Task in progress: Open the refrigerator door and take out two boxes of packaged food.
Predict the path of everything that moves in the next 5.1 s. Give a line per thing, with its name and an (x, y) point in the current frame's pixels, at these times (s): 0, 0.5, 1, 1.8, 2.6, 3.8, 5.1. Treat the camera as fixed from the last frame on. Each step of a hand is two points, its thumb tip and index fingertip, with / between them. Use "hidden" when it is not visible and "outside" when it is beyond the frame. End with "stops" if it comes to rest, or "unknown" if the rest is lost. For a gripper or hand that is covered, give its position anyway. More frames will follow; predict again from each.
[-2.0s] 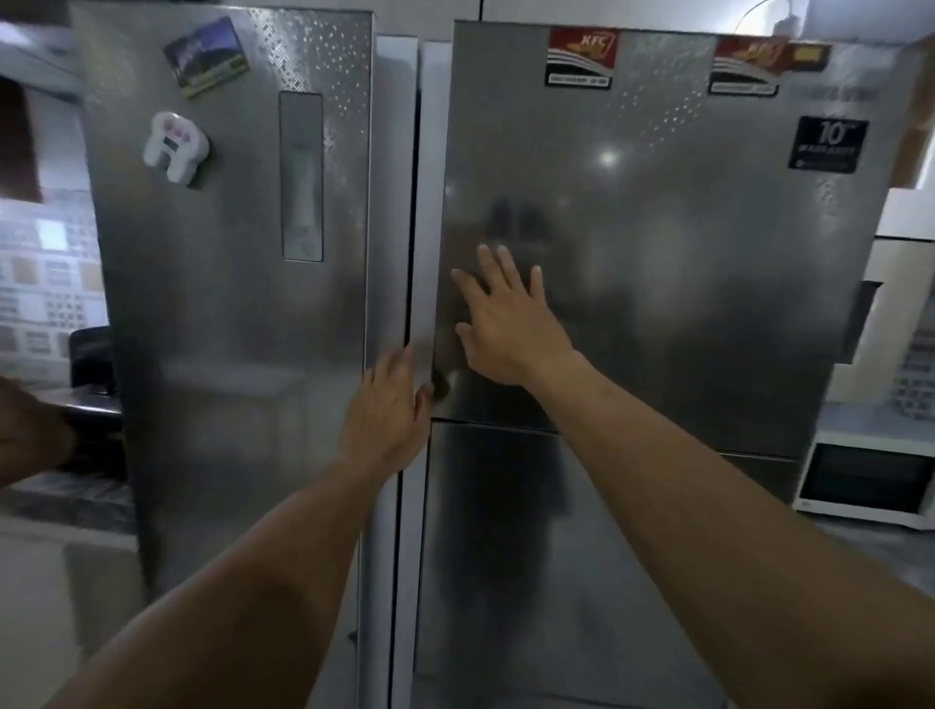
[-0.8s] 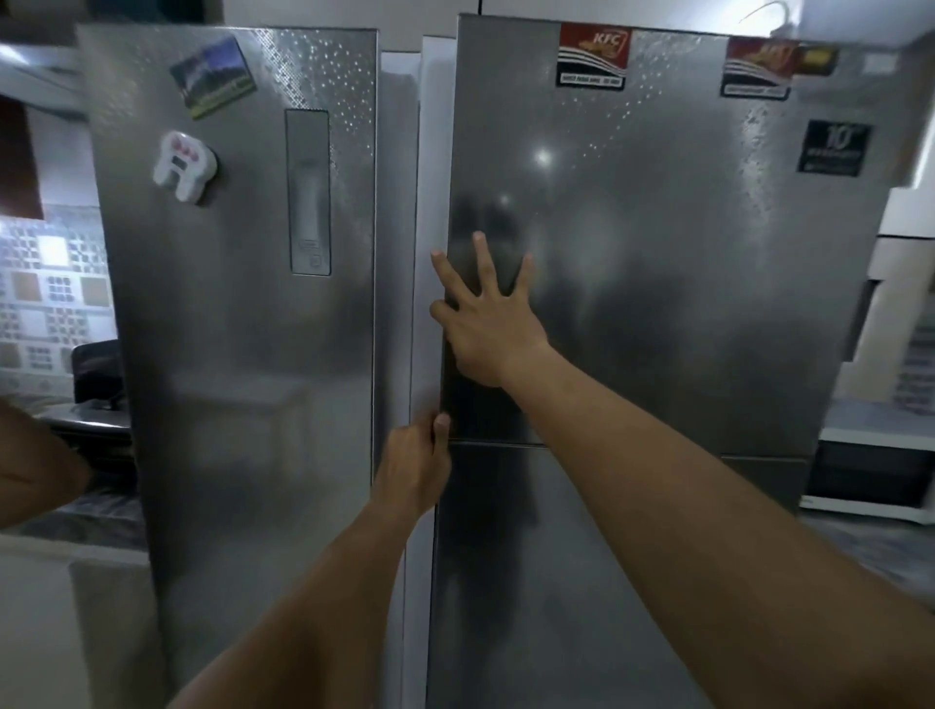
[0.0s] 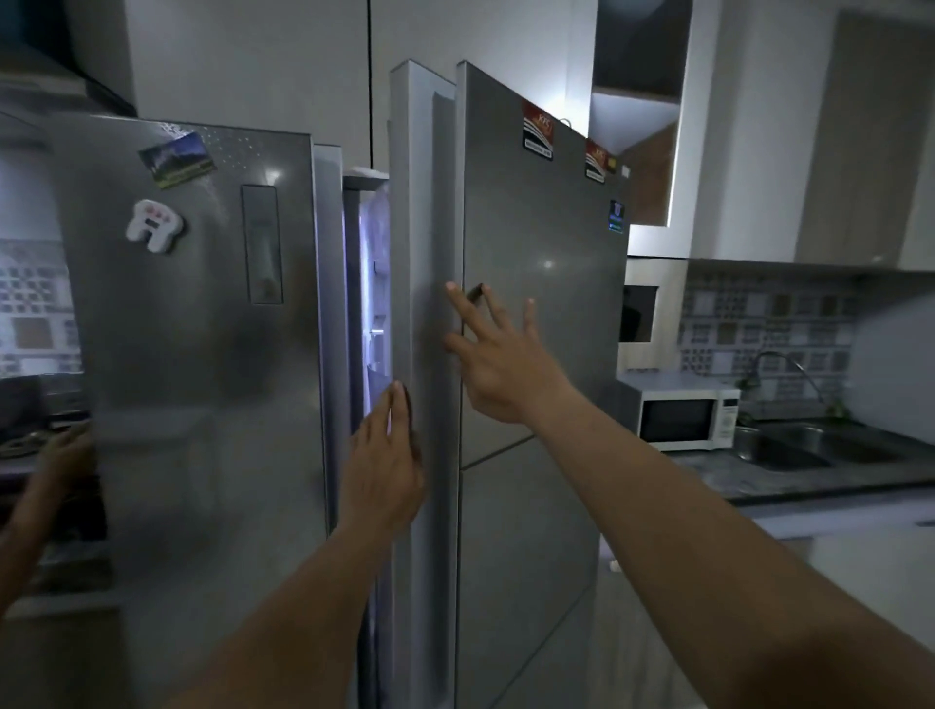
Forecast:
steel refrigerator door with KFC stickers: (526, 431) (578, 472) (626, 478) (690, 497) (743, 452) stops
left hand: (408, 436)/(393, 387) (526, 430)/(493, 372) (596, 431)/(578, 370) (710, 468)/(676, 404) (793, 439)/(766, 381) (807, 426)/(778, 377) (817, 411)/(795, 361)
right hand: (459, 366)/(445, 338) (585, 367)/(591, 291) (702, 379)/(817, 281) (786, 446)/(853, 412) (864, 431)/outside (880, 421)/outside (872, 413)/(911, 360)

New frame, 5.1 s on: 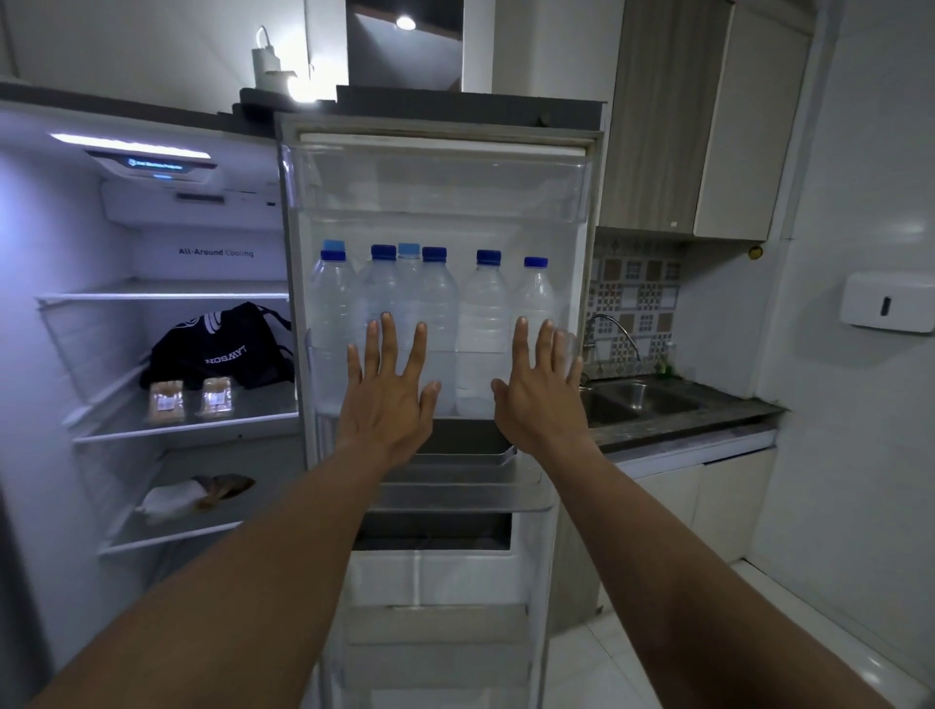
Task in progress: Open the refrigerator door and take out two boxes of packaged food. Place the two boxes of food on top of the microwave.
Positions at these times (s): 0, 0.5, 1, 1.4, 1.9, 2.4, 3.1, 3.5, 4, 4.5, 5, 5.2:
clear packaged sandwich box: (167, 401) (167, 401) (167, 401) (167, 401) (167, 401) (163, 392) (162, 392) (158, 378) (119, 374) (98, 387) (226, 424) (309, 460)
clear packaged sandwich box: (216, 396) (216, 396) (216, 396) (216, 396) (216, 396) (219, 386) (223, 389) (218, 375) (195, 372) (174, 394) (332, 469) (429, 525)
left hand: (436, 378)/(413, 322) (233, 383)/(209, 329) (105, 371)/(86, 322) (119, 379)/(105, 344) (163, 381)/(157, 359) (179, 394)/(165, 373) (185, 408)/(165, 379) (179, 395)/(157, 363) (136, 402)/(120, 359) (109, 428)/(110, 360) (233, 488)/(248, 393) (312, 525)/(328, 424)
right hand: (494, 377)/(528, 318) (305, 372)/(323, 311) (170, 360)/(183, 309) (171, 376)/(188, 338) (200, 378)/(211, 359) (205, 394)/(222, 370) (200, 408)/(228, 374) (200, 393)/(228, 359) (169, 397)/(214, 351) (128, 429)/(200, 358) (264, 509)/(358, 431) (353, 563)/(462, 486)

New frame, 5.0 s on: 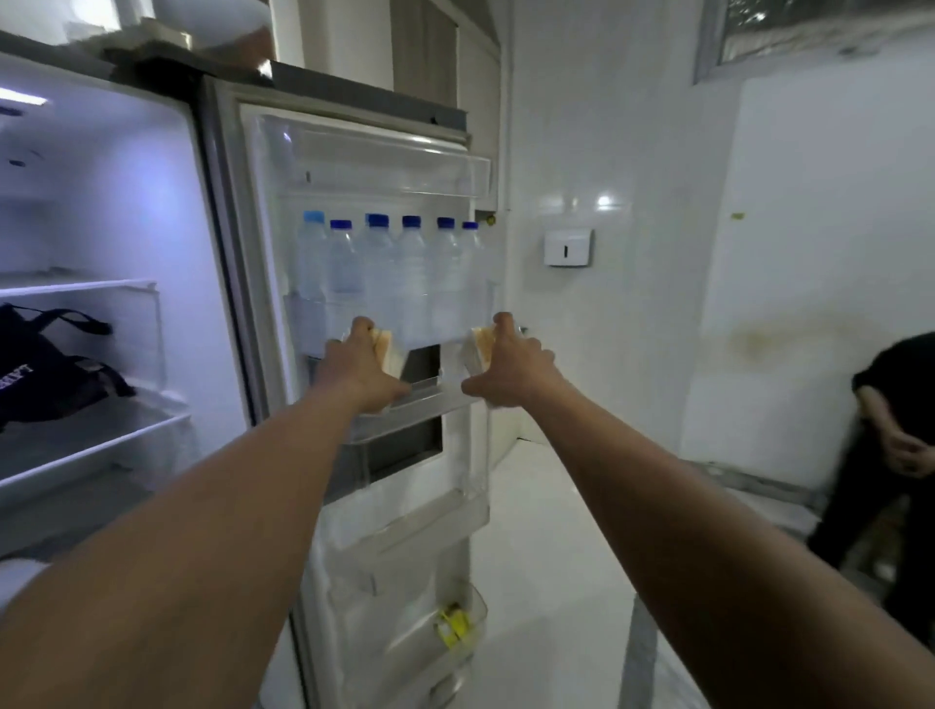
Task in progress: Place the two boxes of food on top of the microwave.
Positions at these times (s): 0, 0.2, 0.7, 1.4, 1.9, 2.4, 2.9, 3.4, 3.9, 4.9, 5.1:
clear packaged sandwich box: (377, 355) (448, 361) (552, 326) (568, 301) (554, 295) (517, 290) (459, 288) (411, 287) (372, 289) (323, 307) (322, 307)
clear packaged sandwich box: (486, 352) (544, 364) (624, 332) (622, 304) (594, 296) (551, 286) (486, 285) (433, 284) (392, 288) (343, 303) (342, 303)
left hand: (415, 389)/(375, 332) (477, 392)/(443, 339) (574, 354)/(552, 308) (583, 318)/(568, 287) (566, 311)/(552, 285) (529, 303)/(510, 283) (469, 299)/(451, 281) (419, 299)/(402, 281) (381, 299)/(362, 283) (334, 313)/(314, 300) (335, 313)/(313, 300)
right hand: (462, 385)/(497, 326) (521, 393)/(558, 338) (609, 353)/(636, 314) (612, 318)/(630, 290) (590, 308)/(602, 283) (549, 297)/(552, 273) (485, 296)/(486, 276) (432, 295)/(431, 275) (392, 297)/(389, 280) (342, 310)/(343, 294) (340, 309)/(342, 295)

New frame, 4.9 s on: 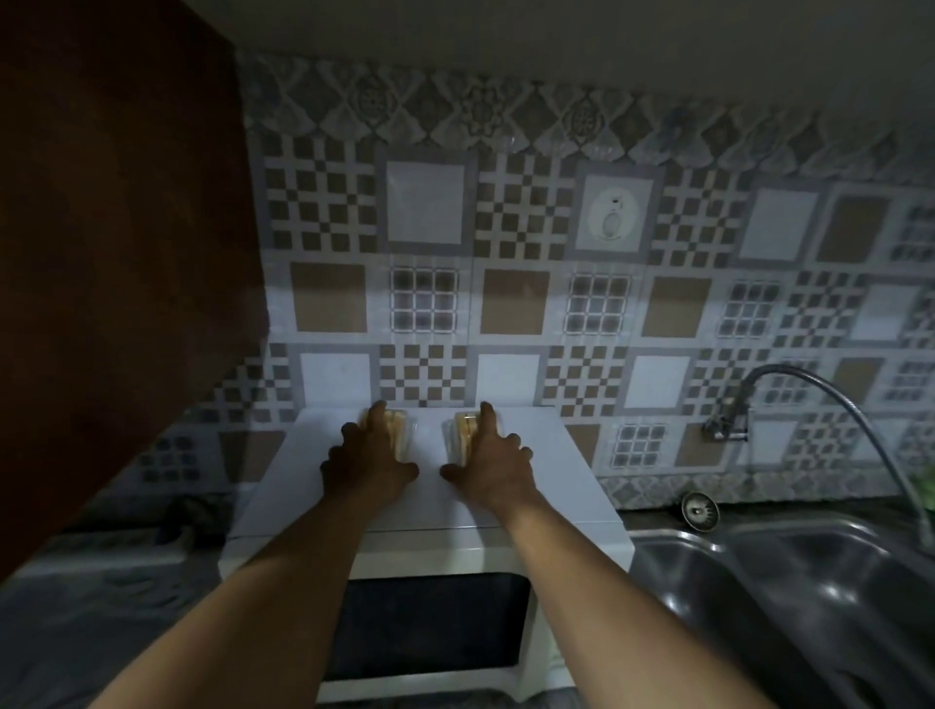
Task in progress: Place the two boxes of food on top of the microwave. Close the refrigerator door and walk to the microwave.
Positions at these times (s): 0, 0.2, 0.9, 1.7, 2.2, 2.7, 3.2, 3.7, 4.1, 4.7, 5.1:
left hand: (417, 466)/(380, 400) (423, 462)/(381, 397) (405, 406)/(377, 366) unknown
right hand: (442, 466)/(493, 401) (440, 459)/(490, 400) (457, 428)/(498, 371) (179, 531)/(228, 335) unknown

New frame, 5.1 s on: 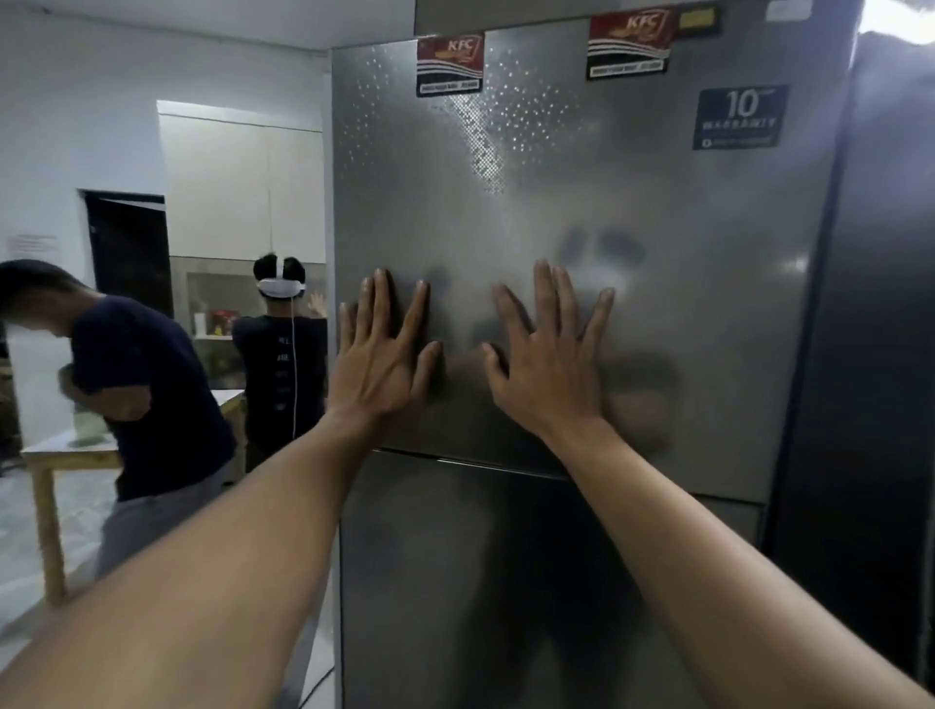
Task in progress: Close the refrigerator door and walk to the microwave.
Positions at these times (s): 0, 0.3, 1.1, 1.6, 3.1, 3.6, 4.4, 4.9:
steel refrigerator door with KFC stickers: (562, 453) (533, 440) (549, 412) (567, 403) (575, 399) hidden hidden hidden
left hand: (434, 340)/(416, 281) (451, 327)/(437, 276) (521, 333)/(515, 290) (560, 339)/(562, 301) (740, 409)/(774, 318) unknown
right hand: (492, 346)/(506, 283) (491, 336)/(503, 276) (551, 332)/(576, 274) (588, 349)/(602, 289) (824, 534)/outside unknown

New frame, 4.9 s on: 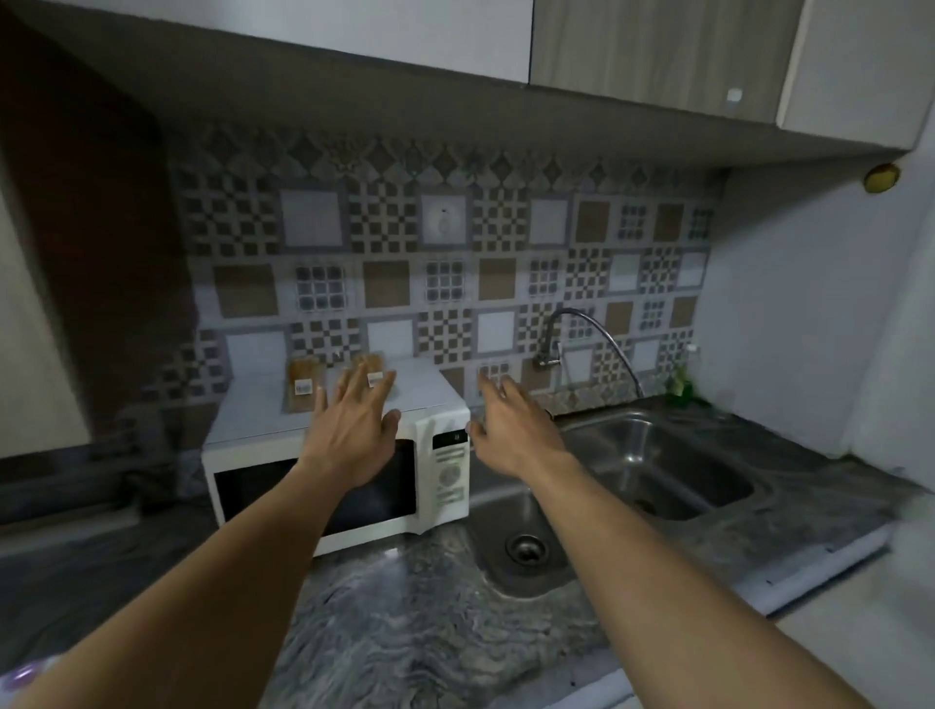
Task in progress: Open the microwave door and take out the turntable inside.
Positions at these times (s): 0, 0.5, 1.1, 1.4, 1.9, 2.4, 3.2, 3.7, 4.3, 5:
white microwave door with dark window: (318, 494) (318, 494) (318, 494) (318, 494) (318, 494) (319, 493) (331, 505) (334, 514) (285, 577) (144, 631)
left hand: (397, 405)/(390, 361) (402, 434)/(399, 439) (421, 450)/(419, 467) (419, 453)/(420, 469) (419, 453)/(424, 466) (420, 450)/(427, 464) (388, 452)/(391, 457) (384, 420)/(378, 447) (329, 460)/(314, 489) (245, 502)/(177, 504)
right hand: (471, 421)/(483, 371) (450, 415)/(443, 380) (448, 414)/(434, 399) (450, 415)/(436, 402) (451, 413)/(436, 402) (451, 412)/(437, 401) (450, 419)/(437, 409) (435, 419)/(431, 419) (395, 446)/(384, 408) (368, 455)/(369, 412)

